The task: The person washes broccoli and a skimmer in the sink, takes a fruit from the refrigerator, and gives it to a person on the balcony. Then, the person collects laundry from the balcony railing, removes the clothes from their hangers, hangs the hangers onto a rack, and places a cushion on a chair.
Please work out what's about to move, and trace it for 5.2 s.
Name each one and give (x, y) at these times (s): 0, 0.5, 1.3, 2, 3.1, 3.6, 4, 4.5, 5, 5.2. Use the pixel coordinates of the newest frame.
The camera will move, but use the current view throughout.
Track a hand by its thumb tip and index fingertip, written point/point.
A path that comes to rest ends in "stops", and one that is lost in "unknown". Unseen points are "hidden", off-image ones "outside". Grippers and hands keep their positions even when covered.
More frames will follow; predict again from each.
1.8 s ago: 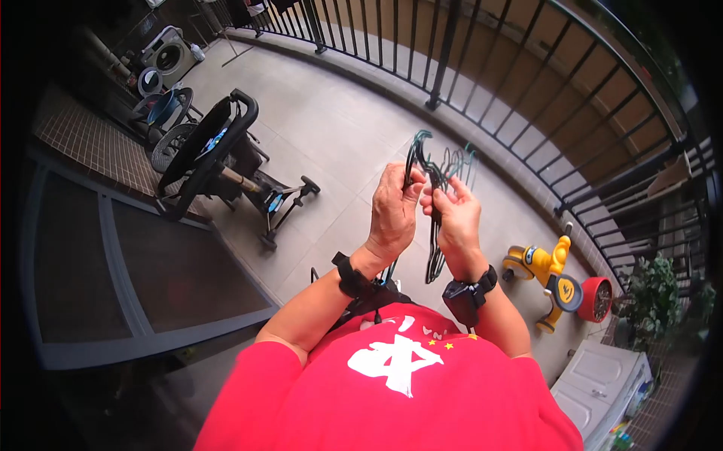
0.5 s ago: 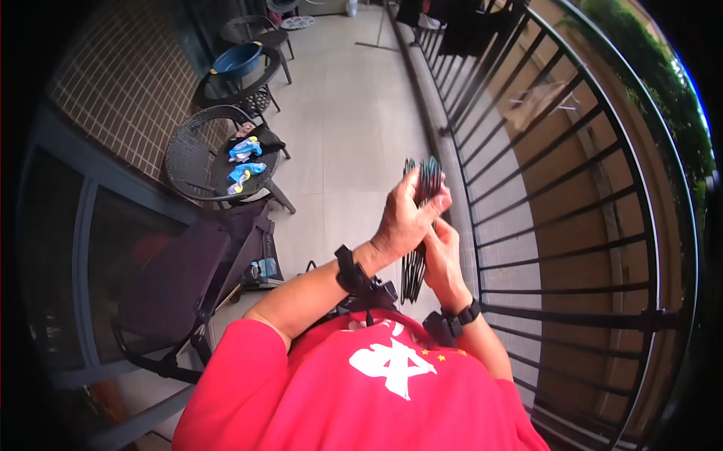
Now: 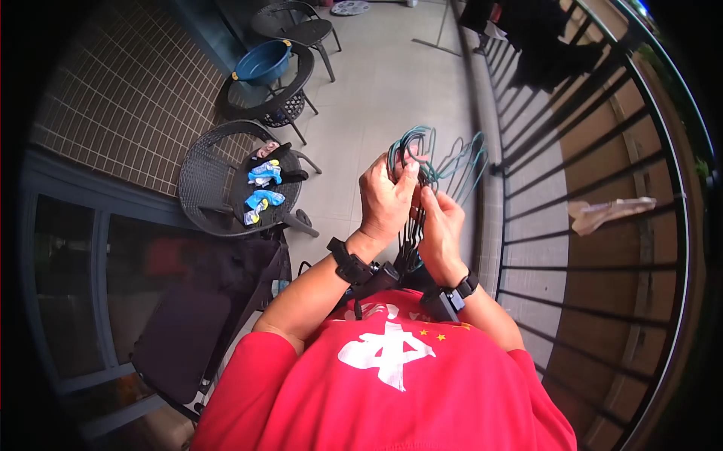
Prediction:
bunch of dark wire hangers: (426, 186) (395, 55) outside outside outside outside outside outside outside outside
left hand: (406, 160)/(408, 150) (372, 16)/(372, 20) outside outside outside outside outside outside outside unknown
right hand: (422, 185)/(410, 188) (392, 35)/(384, 40) outside outside outside outside outside outside outside outside

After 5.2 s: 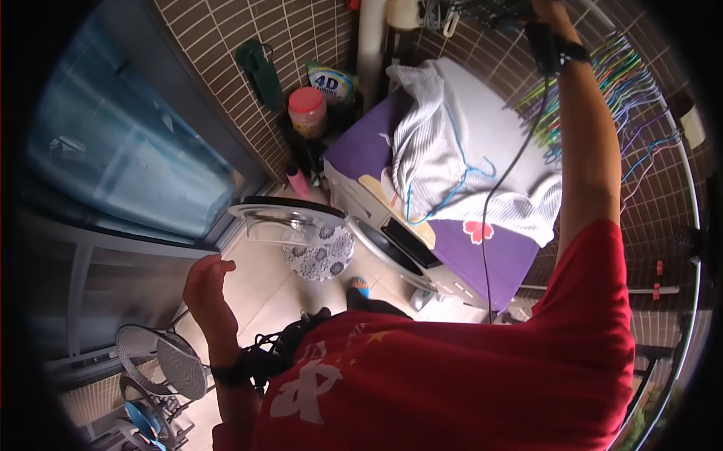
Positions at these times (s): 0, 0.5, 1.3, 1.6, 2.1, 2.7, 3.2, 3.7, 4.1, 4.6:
bunch of dark wire hangers: (497, 11) (542, 47) stops
blue wire hanger: (450, 175) (454, 168) (493, 217) (536, 284) (649, 240) (629, 185) (624, 198) stops
white striped cloth cover: (469, 152) (469, 152) (469, 149) (466, 149) (471, 157) (460, 153) (461, 155) (451, 185) (445, 176) (448, 182)
right hand: outside (451, 174)/(464, 180) (519, 249)/(521, 236) (552, 308)/(554, 298) (665, 264)/(668, 259) (656, 176)/(657, 178) (528, 208)/(522, 193) (499, 312)/(512, 307) (484, 222)/(483, 219) (430, 149)/(430, 147)

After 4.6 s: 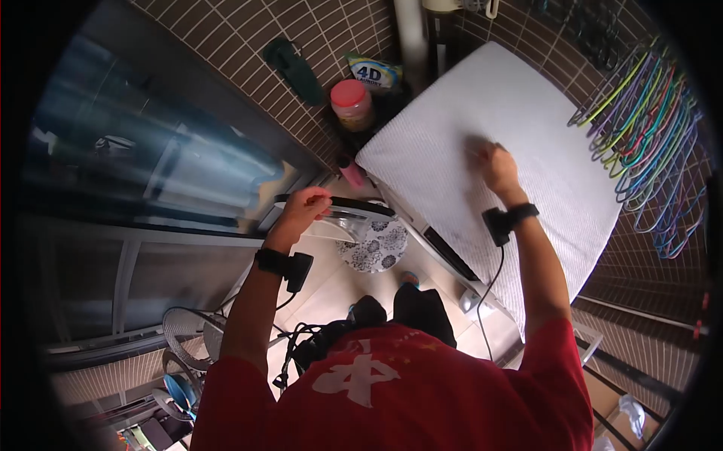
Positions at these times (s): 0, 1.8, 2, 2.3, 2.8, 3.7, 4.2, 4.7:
round floral cushion: (373, 240) (373, 240) (373, 240) (373, 240) (373, 240) (373, 240) (368, 233) (318, 259)
left hand: (329, 198)/(331, 195) (338, 351)/(342, 342) (347, 369)/(351, 359) (327, 391)/(330, 380) (255, 394)/(256, 387) (315, 388)/(319, 385) (324, 358)/(330, 363) (311, 361)/(315, 359)
right hand: (483, 154)/(483, 152) (520, 378)/(520, 378) (480, 374)/(484, 373) (467, 371)/(466, 370) (457, 364)/(458, 360) (364, 275)/(364, 275) (382, 254)/(383, 256) (342, 279)/(345, 281)

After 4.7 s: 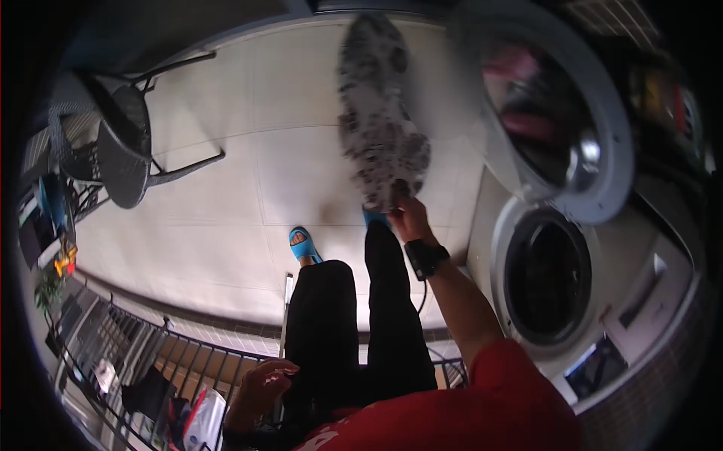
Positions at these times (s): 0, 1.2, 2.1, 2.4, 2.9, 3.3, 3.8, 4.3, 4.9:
round floral cushion: (382, 113) hidden (122, 134) (131, 132) stops
round washing machine door: (542, 110) (542, 110) (542, 110) (542, 110) (555, 116) (525, 249) (553, 288) (564, 275) (577, 288)
left hand: (290, 375)/(292, 364) (146, 391)/(143, 384) (125, 331)/(125, 320) (107, 307)/(107, 294) (127, 305)/(131, 293) (170, 383)/(170, 367) (259, 447)/(262, 440) outside outside
right hand: (398, 191)/(399, 197) (58, 326)/(54, 331) (124, 171)/(117, 168) outside (582, 51)/(620, 68) (504, 320)/(522, 313) (535, 357)/(550, 347) (538, 335)/(554, 321) (525, 345)/(526, 338)

